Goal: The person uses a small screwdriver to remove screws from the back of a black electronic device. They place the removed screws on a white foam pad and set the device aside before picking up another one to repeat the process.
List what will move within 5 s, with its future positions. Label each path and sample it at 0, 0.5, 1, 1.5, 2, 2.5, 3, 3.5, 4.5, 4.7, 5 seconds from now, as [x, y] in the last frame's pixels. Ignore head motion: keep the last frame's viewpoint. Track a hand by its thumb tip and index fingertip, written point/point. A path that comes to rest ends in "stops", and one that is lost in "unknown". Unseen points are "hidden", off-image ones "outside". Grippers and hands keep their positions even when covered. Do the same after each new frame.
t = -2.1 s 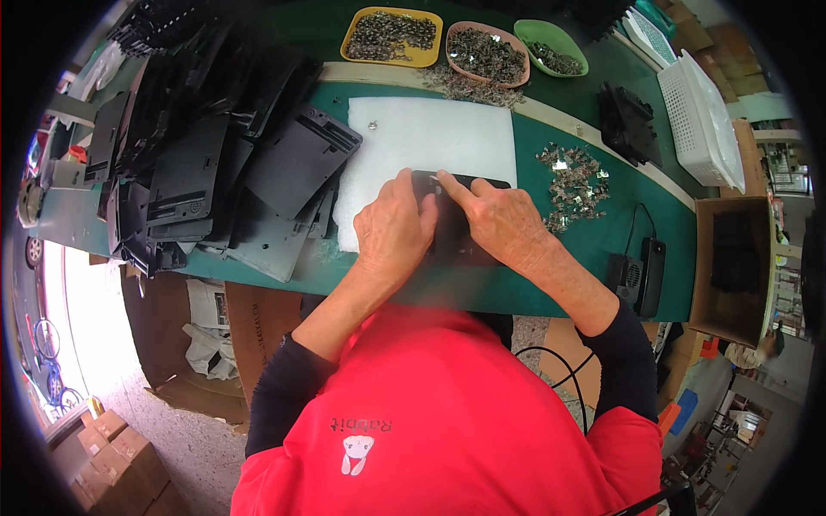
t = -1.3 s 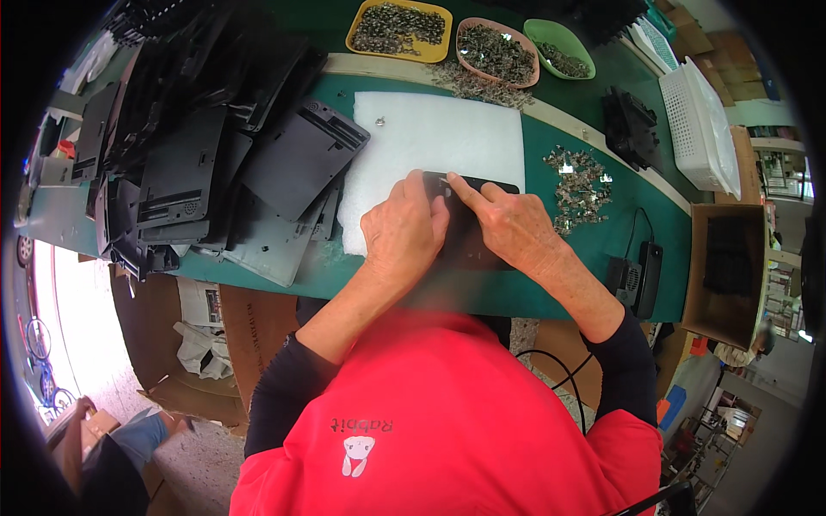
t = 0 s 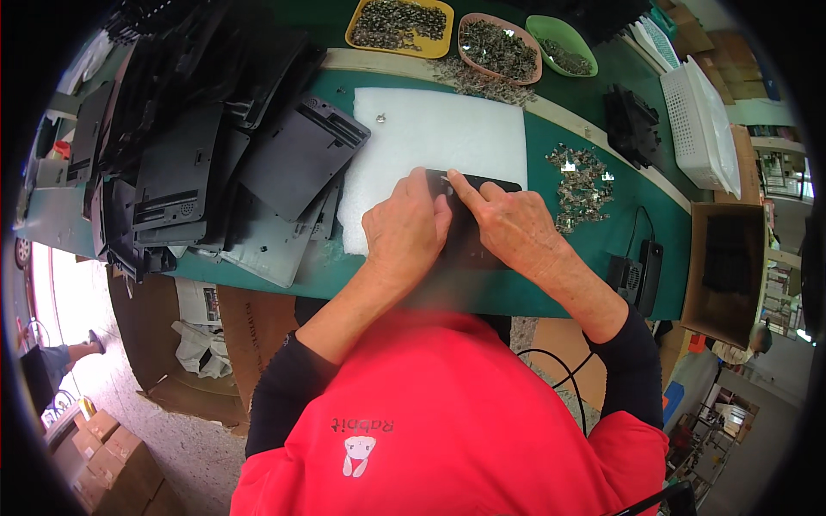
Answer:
black plastic panel: [463, 224] [459, 231] [473, 229] [461, 225] [452, 241] [473, 239] [473, 242] [466, 240] [473, 241] stops
small screwdriver: [453, 183] [451, 182] [447, 181] [444, 180] [458, 176] [471, 173] [484, 170] [476, 172] [497, 157] [507, 145] [511, 140]
white foam pad: [436, 142] [436, 142] [436, 142] [436, 142] [436, 142] [436, 142] [467, 155] [462, 166] stops
left hand: [439, 202]/[420, 173] [440, 204]/[421, 173] [438, 198]/[420, 168] [434, 196]/[415, 170] [436, 199]/[419, 182] [437, 192]/[421, 170] [451, 183]/[442, 171] [401, 49]/[401, 53] [475, 69]/[469, 65] stops
right hand: [482, 215]/[458, 174] [476, 199]/[456, 173] [477, 178]/[473, 178] [473, 197]/[449, 175] [448, 206]/[441, 182] [442, 179]/[441, 179] [477, 169]/[480, 168] [474, 180]/[478, 176] [488, 164]/[489, 159] [494, 154]/[496, 154] [493, 146]/[494, 150]

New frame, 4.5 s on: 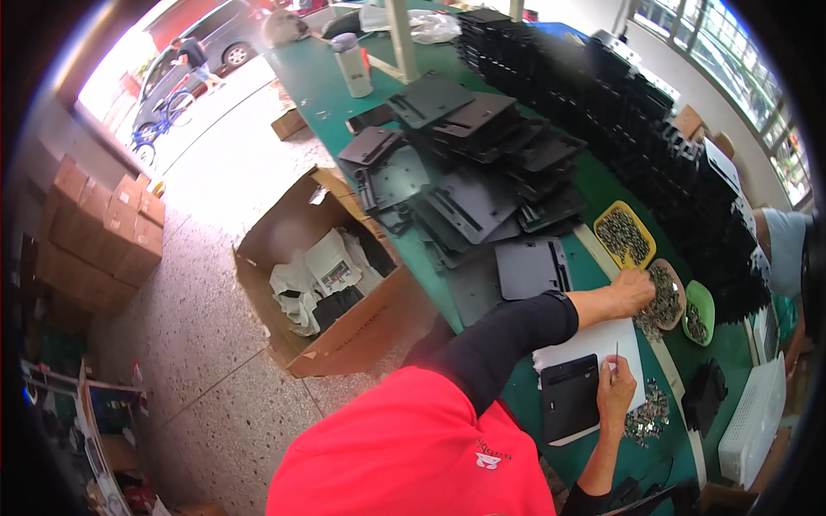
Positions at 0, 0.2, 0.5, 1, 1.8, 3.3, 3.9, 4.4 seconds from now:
black plastic panel: [570, 397] [570, 397] [570, 397] [570, 397] [570, 397] [563, 395] [568, 378] [564, 366]
small screwdriver: [614, 364] [624, 362] [628, 360] [650, 327] [634, 354] [622, 385] [635, 420] [612, 386]
small metal clip: hidden hidden hidden hidden [621, 333] [607, 367] [625, 397] [598, 379]
left hand: [642, 301]/[640, 295] [642, 307]/[637, 299] [644, 304]/[639, 295] [640, 323]/[640, 317] [621, 328]/[618, 332] [540, 391]/[538, 360] [601, 332]/[608, 323] [595, 352]/[600, 338]
right hand: [607, 364]/[609, 362] [613, 362]/[614, 363] [616, 356]/[615, 360] [642, 317]/[642, 310] [623, 339]/[620, 335] [611, 372]/[605, 372] [626, 402]/[623, 399] [604, 384]/[608, 381]

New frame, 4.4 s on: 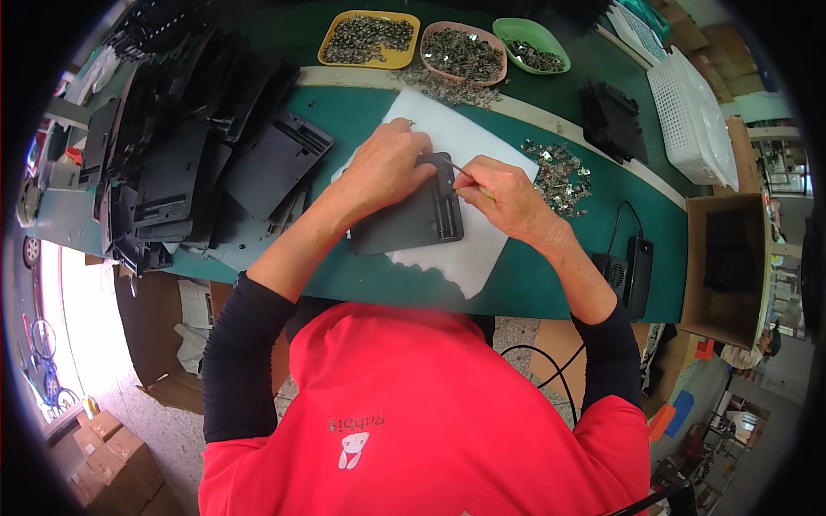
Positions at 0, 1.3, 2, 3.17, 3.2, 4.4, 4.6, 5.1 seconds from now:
black plastic panel: [408, 209] [405, 211] [405, 228] [404, 227] [404, 227] [405, 221] stops
small screwdriver: [479, 184] [482, 175] [450, 205] [447, 202] [447, 202] [464, 199] [462, 198] [457, 196]
left hand: [427, 167]/[421, 149] [420, 159]/[419, 148] [423, 181]/[409, 156] [421, 179]/[407, 156] [421, 180]/[407, 156] [365, 88]/[360, 90] [383, 66]/[382, 65] [395, 60]/[380, 56]
right hand: [466, 191]/[468, 184] [468, 189]/[464, 178] [466, 236]/[456, 198] [474, 221]/[454, 198] [474, 221]/[454, 199] [461, 208]/[466, 203] [460, 212]/[465, 209] [456, 203]/[461, 195]

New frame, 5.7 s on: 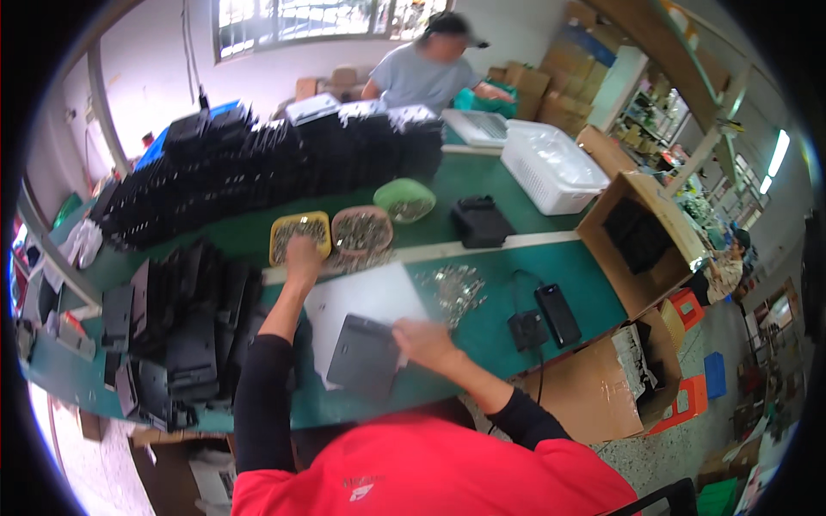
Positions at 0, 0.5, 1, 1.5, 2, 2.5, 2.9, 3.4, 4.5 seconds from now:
small screwdriver: [388, 328] [396, 315] [373, 321] [348, 286] [360, 297] [375, 316] [372, 318] [372, 326] [368, 319]
left hand: [313, 250]/[314, 250] [346, 309]/[347, 305] [350, 310]/[350, 304] [333, 309]/[333, 306] [339, 311]/[341, 309] [339, 327]/[334, 322] [340, 331]/[336, 330] [343, 336]/[346, 331] [345, 343]/[337, 332]
right hand: [396, 333]/[400, 330] [386, 317]/[389, 316] [359, 320]/[360, 314] [337, 294]/[344, 292] [341, 306]/[347, 302] [370, 329]/[375, 319] [372, 333]/[378, 325] [370, 339]/[375, 334] [381, 324]/[378, 321]

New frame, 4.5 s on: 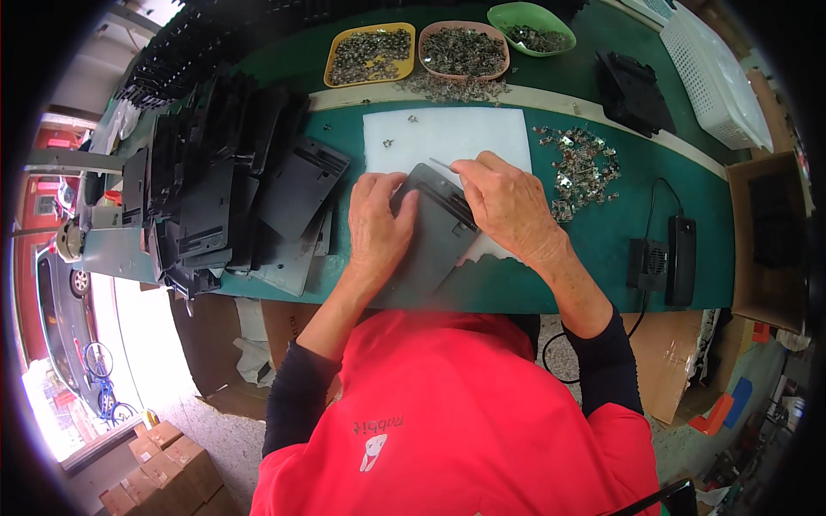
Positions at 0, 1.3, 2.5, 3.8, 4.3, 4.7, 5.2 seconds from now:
small screwdriver: [452, 170] [448, 173] [436, 191] [439, 189] [436, 187] [437, 187] [468, 186]
left hand: [412, 195]/[404, 179] [411, 184]/[398, 185] [411, 185]/[406, 181] [418, 179]/[409, 176] stops
right hand: [469, 183]/[465, 177] [449, 191]/[458, 191] [469, 213]/[440, 186] [465, 208]/[447, 184] [461, 207]/[449, 182] [464, 210]/[447, 182] [452, 210]/[448, 200]

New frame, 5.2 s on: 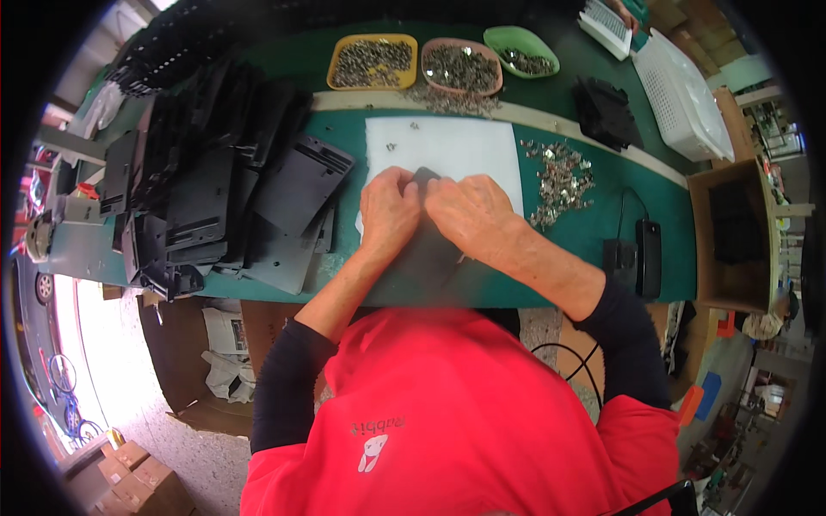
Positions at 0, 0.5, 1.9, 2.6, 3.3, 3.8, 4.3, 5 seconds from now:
black plastic panel: [431, 243] [430, 214] [429, 195] [428, 194] [428, 197] [425, 196] [426, 194] [417, 198]
small screwdriver: [461, 192] [491, 194] [472, 233] [493, 199] [489, 133] [484, 125] [459, 171] [452, 167]
left hand: [412, 185]/[411, 182] [413, 169]/[412, 163] [455, 241]/[458, 222] [460, 240]/[468, 213] [465, 236]/[467, 204] [469, 233]/[467, 192] [474, 235]/[469, 193] [469, 236]/[473, 210]
right hand: [447, 214]/[443, 204] [479, 190]/[474, 187] [481, 243]/[488, 245] [508, 179]/[496, 178] [479, 110]/[484, 152] [477, 87]/[487, 133] [450, 121]/[466, 159] [445, 178]/[455, 165]

